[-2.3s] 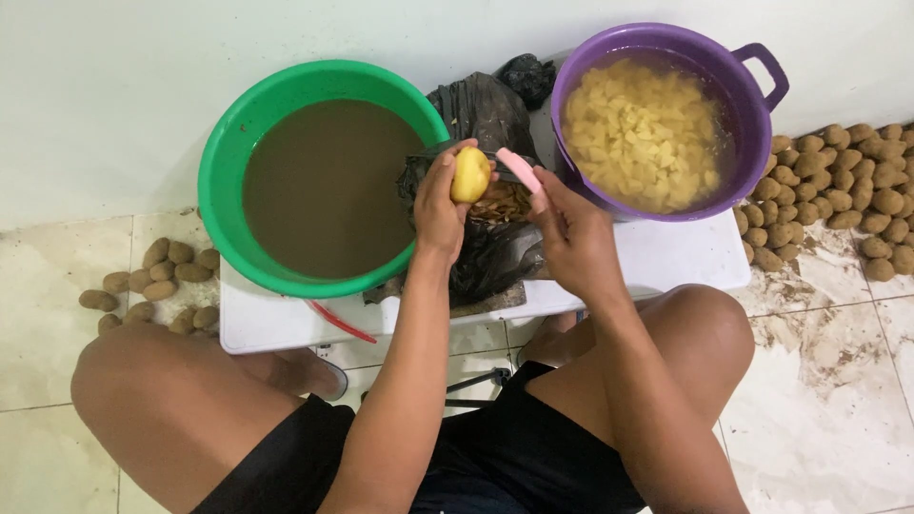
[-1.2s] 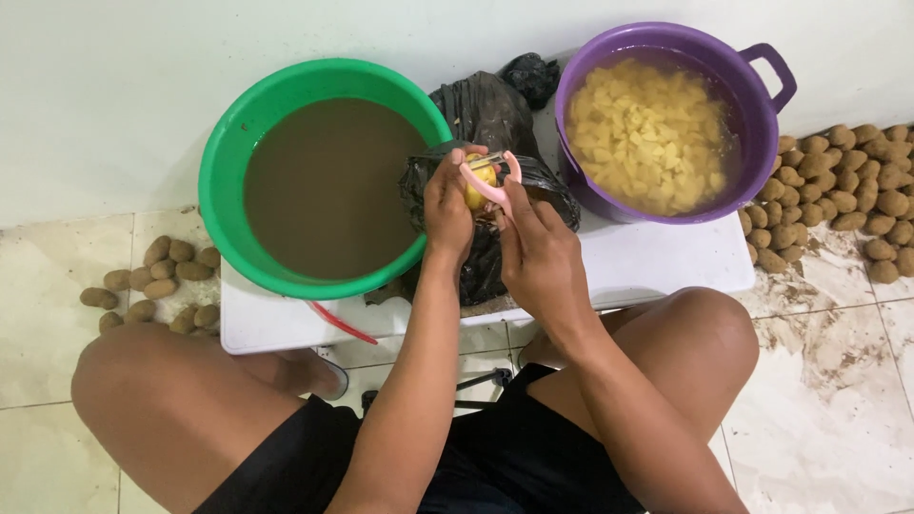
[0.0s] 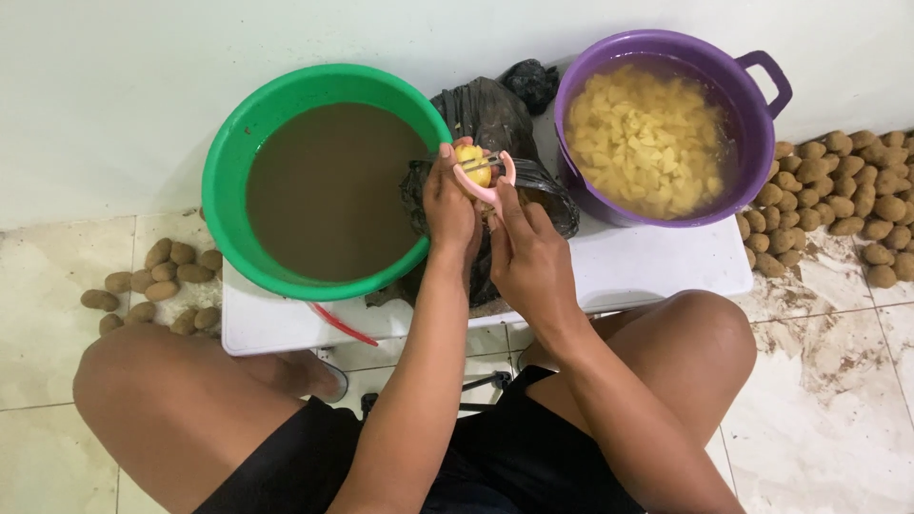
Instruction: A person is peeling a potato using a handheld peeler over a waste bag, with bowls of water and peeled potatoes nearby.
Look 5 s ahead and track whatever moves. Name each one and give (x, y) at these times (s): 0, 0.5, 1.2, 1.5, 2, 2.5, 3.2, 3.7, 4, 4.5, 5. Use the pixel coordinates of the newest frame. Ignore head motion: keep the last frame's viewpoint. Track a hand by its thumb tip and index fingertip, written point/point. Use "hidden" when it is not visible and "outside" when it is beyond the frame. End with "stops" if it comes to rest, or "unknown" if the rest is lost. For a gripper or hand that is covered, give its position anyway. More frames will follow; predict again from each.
left hand: (443, 148)/(472, 141) (443, 148)/(471, 142) (440, 145)/(466, 138) (439, 142)/(467, 135) (433, 141)/(462, 136) (432, 141)/(460, 135) (452, 145)/(469, 140) (431, 149)/(459, 150) (429, 145)/(462, 145) (436, 143)/(461, 136) (430, 142)/(453, 143)

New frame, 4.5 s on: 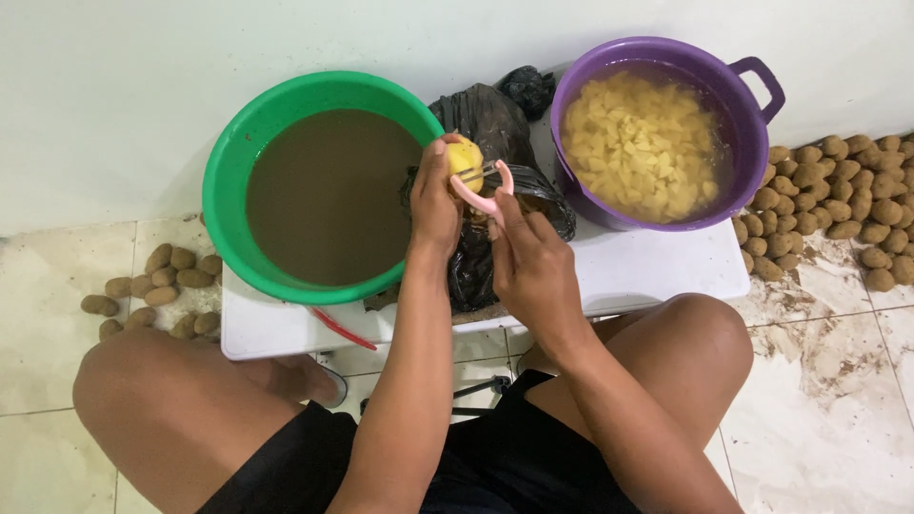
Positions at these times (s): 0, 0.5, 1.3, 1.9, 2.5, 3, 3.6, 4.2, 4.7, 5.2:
yellow potato: (463, 166) (457, 172) (459, 167) (457, 164) (448, 165) (435, 169) (468, 177) (466, 190) (469, 190) (461, 186)
pink Y-shaped peeler: (493, 207) (483, 213) (485, 211) (487, 209) (486, 211) (515, 210) (570, 188) (507, 210) (494, 220) (489, 222)
left hand: (434, 148)/(459, 142) (428, 148)/(451, 148) (429, 156)/(449, 147) (423, 156)/(446, 147) (412, 162)/(437, 152) (450, 151)/(430, 145) (507, 173)/(467, 157) (449, 171)/(471, 162) (442, 172)/(467, 168) (436, 162)/(463, 156)
right hand: (501, 228)/(499, 193) (492, 233)/(490, 199) (497, 234)/(494, 197) (498, 233)/(497, 199) (494, 232)/(493, 197) (520, 230)/(516, 198) (560, 204)/(565, 166) (514, 225)/(516, 192) (500, 244)/(499, 208) (499, 245)/(498, 209)

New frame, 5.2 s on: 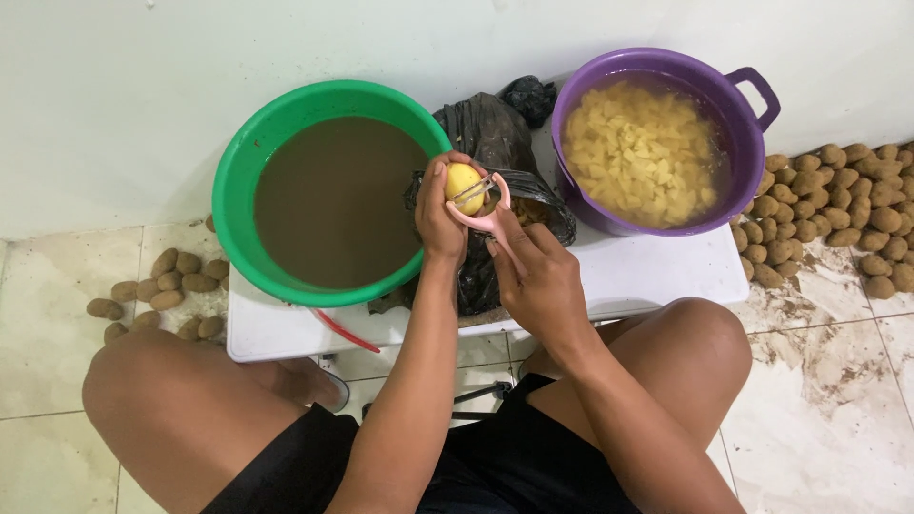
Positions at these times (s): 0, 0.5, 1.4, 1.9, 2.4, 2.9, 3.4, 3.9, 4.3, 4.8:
yellow potato: (464, 188) (446, 182) (454, 182) (468, 193) (473, 194) stops
pink Y-shaped peeler: (491, 223) (490, 228) (526, 214) (532, 203) (502, 214) (504, 211) (497, 212) stops
left hand: (440, 165)/(466, 160) (421, 166)/(444, 158) (489, 184)/(461, 162) (452, 174)/(466, 165) (447, 166)/(487, 170) (465, 179)/(493, 181) (465, 173)/(496, 185) stops
right hand: (501, 246)/(499, 210) (502, 250)/(500, 215) (537, 235)/(530, 202) (544, 220)/(540, 190) (507, 236)/(507, 203) (511, 228)/(510, 197) (502, 231)/(503, 199) (500, 236)/(499, 204) stops

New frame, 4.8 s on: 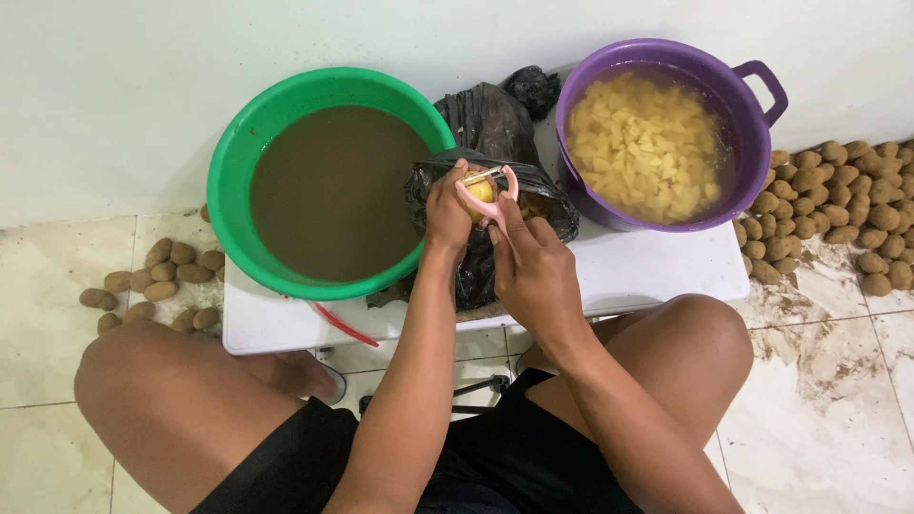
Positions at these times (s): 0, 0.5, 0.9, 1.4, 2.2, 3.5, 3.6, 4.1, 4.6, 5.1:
yellow potato: (478, 196) (478, 193) (477, 191) (475, 186) (470, 180) stops
left hand: (463, 163)/(492, 183) (465, 161)/(490, 177) (463, 160)/(488, 174) (461, 161)/(487, 172) (457, 155)/(489, 164) (463, 147)/(491, 171) (460, 149)/(488, 173) (444, 152)/(470, 166) (448, 145)/(477, 157) (446, 145)/(478, 169)

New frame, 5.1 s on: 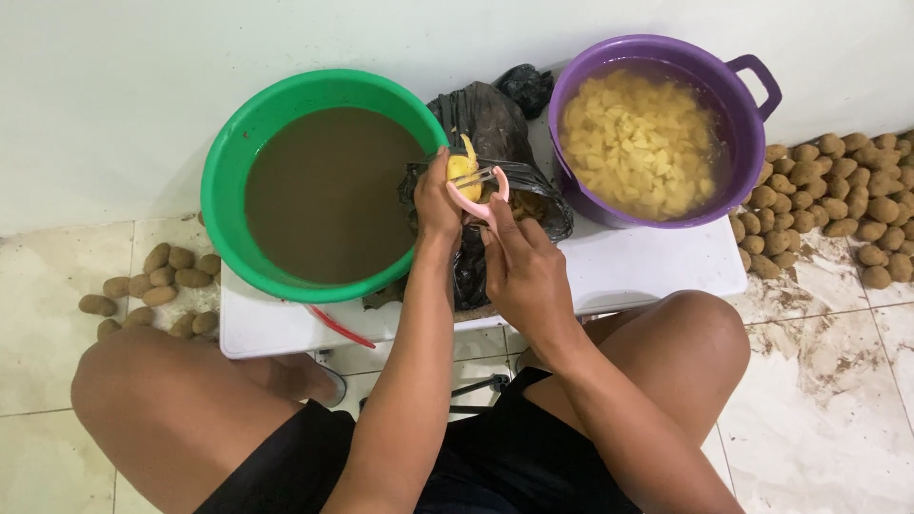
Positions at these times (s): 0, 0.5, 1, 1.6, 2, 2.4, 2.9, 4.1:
left hand: (439, 144)/(471, 167) (441, 157)/(465, 167) (450, 151)/(474, 162) (448, 159)/(468, 164) (448, 160)/(462, 168) (442, 159)/(457, 172) stops

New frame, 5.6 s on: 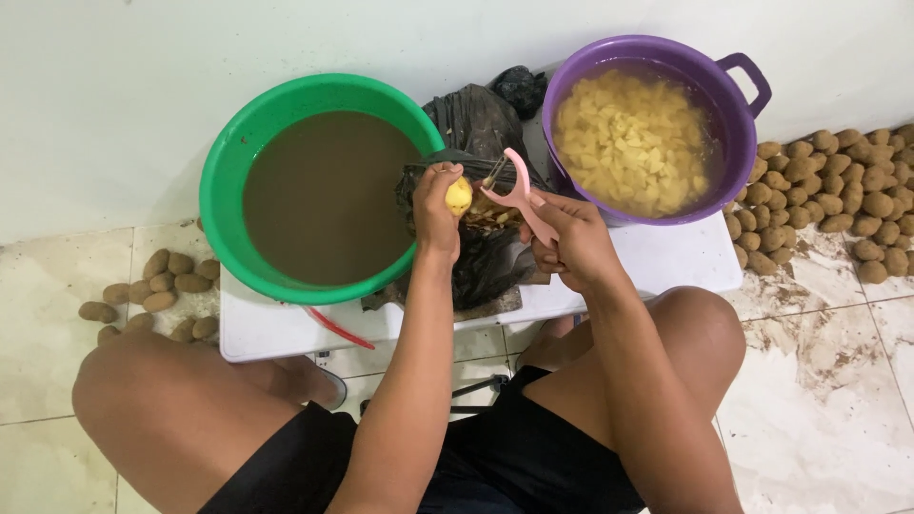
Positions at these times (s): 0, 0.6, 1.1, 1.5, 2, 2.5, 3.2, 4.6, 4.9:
pink Y-shaped peeler: (518, 198) (530, 190) (545, 180) (544, 182) (527, 183) (546, 161) (539, 146) (487, 208) (484, 210)
left hand: (456, 167)/(457, 174) (472, 179)/(472, 184) (479, 169)/(473, 183) (457, 151)/(461, 161) (440, 170)/(457, 166) (433, 159)/(452, 159) (459, 181)/(481, 165) (439, 168)/(467, 152) (434, 167)/(459, 153)
right hand: (536, 200)/(516, 191) (545, 193)/(528, 186) (559, 185)/(547, 172) (556, 188)/(547, 173) (536, 201)/(535, 178) (548, 178)/(560, 146) (540, 166)/(553, 131) (492, 229)/(497, 194) (493, 230)/(496, 194)

